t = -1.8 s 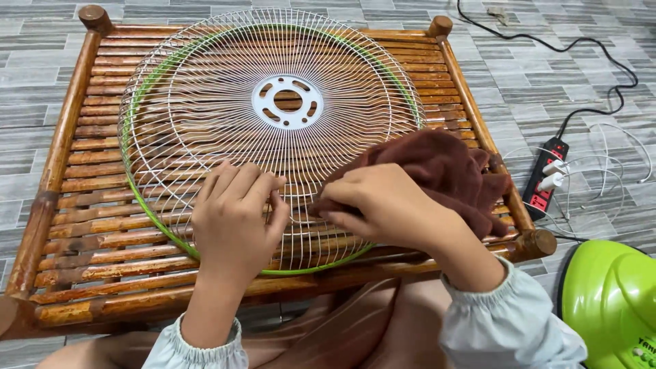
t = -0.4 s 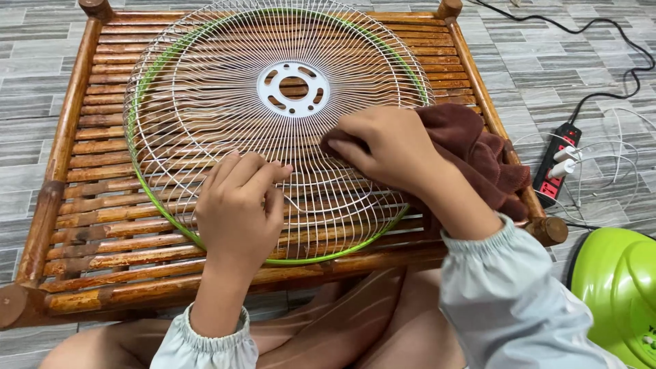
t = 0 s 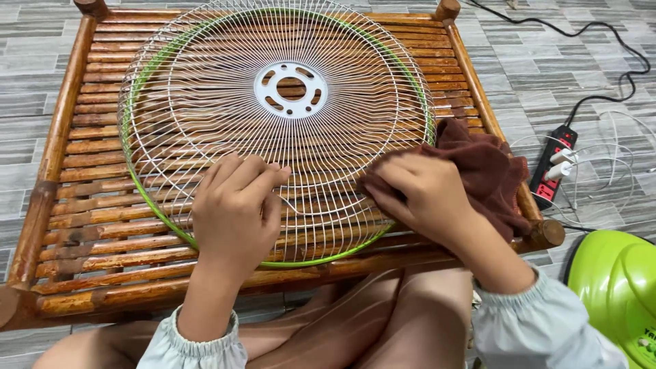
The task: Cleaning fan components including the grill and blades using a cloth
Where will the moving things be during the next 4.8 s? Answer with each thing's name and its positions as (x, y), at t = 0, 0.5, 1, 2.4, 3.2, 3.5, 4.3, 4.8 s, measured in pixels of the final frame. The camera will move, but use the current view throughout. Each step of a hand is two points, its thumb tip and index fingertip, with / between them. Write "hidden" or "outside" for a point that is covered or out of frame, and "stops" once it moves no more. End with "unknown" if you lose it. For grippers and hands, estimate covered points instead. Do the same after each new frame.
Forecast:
brown cloth: (474, 178) (438, 135) (468, 186) (466, 184) (463, 188) (467, 176) (462, 198) (458, 193)
left hand: (268, 186)/(288, 179) (268, 183)/(281, 178) (269, 186)/(285, 179) (238, 179)/(256, 181) stops
right hand: (366, 189)/(378, 180) (313, 127)/(318, 119) (378, 228)/(388, 209) (369, 209)/(378, 205) (356, 219)/(372, 213) (334, 179)/(349, 175) (362, 241)/(373, 243) (347, 218)/(360, 226)

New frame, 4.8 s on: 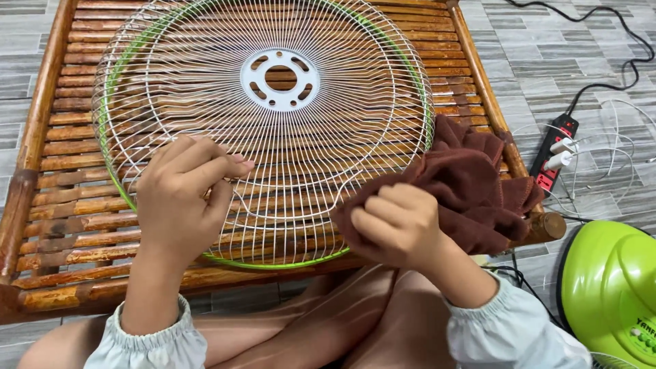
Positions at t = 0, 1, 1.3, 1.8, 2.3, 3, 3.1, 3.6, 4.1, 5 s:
white wire fan grill with green rim: (271, 111) (260, 105) (264, 104) (254, 97) (254, 108) (251, 106) (247, 102) stops
brown cloth: (458, 187) (452, 196) (453, 197) (460, 175) (439, 161) (428, 155) (424, 152) (429, 194) (421, 194) (432, 182)
left hand: (225, 170)/(248, 172) (241, 169)/(252, 164) (337, 203)/(296, 197) (286, 184)/(269, 192) (241, 184)/(228, 202) (246, 183)/(229, 209) (243, 176)/(231, 201) (244, 177)/(233, 203) (244, 172)/(233, 201) (252, 172)/(238, 200)
right hand: (341, 210)/(354, 219) (330, 254)/(340, 249) (333, 252)/(346, 247) (329, 144)/(347, 141) (282, 147)/(301, 133) (271, 136)/(286, 126) (262, 136)/(282, 128) (300, 243)/(319, 246) (285, 223)/(304, 224) (295, 210)/(317, 209)

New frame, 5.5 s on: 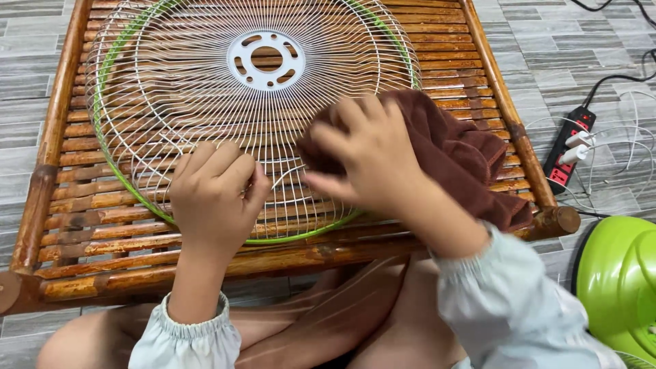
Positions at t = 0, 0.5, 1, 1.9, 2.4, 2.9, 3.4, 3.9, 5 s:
white wire fan grill with green rim: (259, 90) (257, 90) (254, 90) (258, 90) (258, 94) (256, 92) (263, 99) (267, 106) (259, 98)
brown cloth: (441, 156) (451, 168) (449, 173) (447, 158) (452, 180) (452, 176) (456, 183) (452, 196) (441, 185)
left hand: (257, 164)/(253, 175) (262, 165)/(250, 183) (257, 165)/(249, 177) (260, 165)/(250, 181) (258, 166)/(251, 179) (257, 165)/(247, 187) (250, 174)/(245, 192) (226, 179)/(220, 190) (226, 171)/(221, 183)
right hand: (302, 172)/(318, 129) (325, 164)/(333, 151) (339, 185)/(348, 177) (314, 154)/(332, 147) (337, 198)/(348, 196) (331, 187)/(343, 185) (357, 231)/(368, 229) (336, 240)/(339, 243) (330, 230)/(343, 230)

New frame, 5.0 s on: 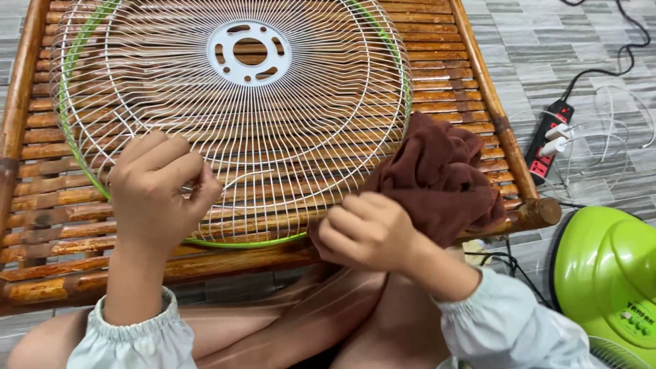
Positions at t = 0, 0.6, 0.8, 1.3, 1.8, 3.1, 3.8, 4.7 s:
brown cloth: (428, 180) (421, 144) (417, 142) (415, 124) (438, 166) (439, 171) (435, 169) (450, 172)
right hand: (315, 226)/(329, 226) (269, 119)/(288, 115) (267, 130)/(289, 130) (264, 112)/(289, 107) (310, 170)/(321, 162) (318, 137)/(331, 134) (303, 123)/(325, 121) (321, 180)/(335, 175)

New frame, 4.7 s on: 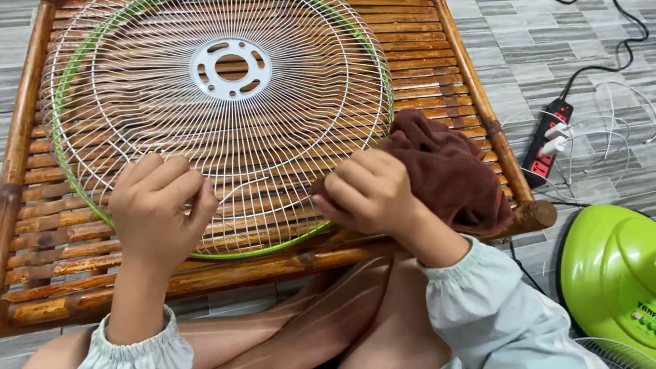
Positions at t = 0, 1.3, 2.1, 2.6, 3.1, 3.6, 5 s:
white wire fan grill with green rim: (222, 99) (239, 109) (236, 108) (231, 105) stops
brown cloth: (439, 174) (444, 175) (426, 159) (412, 158) (401, 153) (401, 144) (407, 190)
left hand: (206, 177)/(201, 192) (192, 175)/(172, 188) (169, 170)/(146, 190) (182, 166)/(163, 188) (179, 163)/(169, 173) (195, 156)/(175, 176) (193, 162)/(178, 177)
right hand: (314, 188)/(327, 182) (353, 199)/(368, 192) (265, 147)/(278, 137) (273, 197)/(287, 191) (274, 203)/(284, 197) (265, 155)/(284, 160) (293, 226)/(305, 237)

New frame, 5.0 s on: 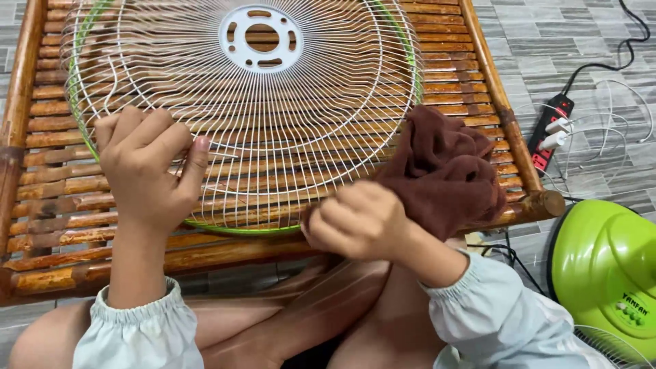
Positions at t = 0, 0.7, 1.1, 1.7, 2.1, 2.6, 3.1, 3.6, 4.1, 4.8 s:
brown cloth: (430, 174) (436, 144) (449, 167) (461, 164) (435, 131) (454, 151) (460, 172) (455, 163) (445, 154) (458, 170)
right hand: (310, 206)/(323, 217) (287, 104)/(309, 100) (315, 179)/(333, 181) (330, 172)/(344, 169) (288, 95)/(310, 95) (314, 137)/(337, 143) (338, 188)/(361, 191) (324, 161)/(337, 160) (307, 100)/(327, 107) (343, 203)/(361, 205)

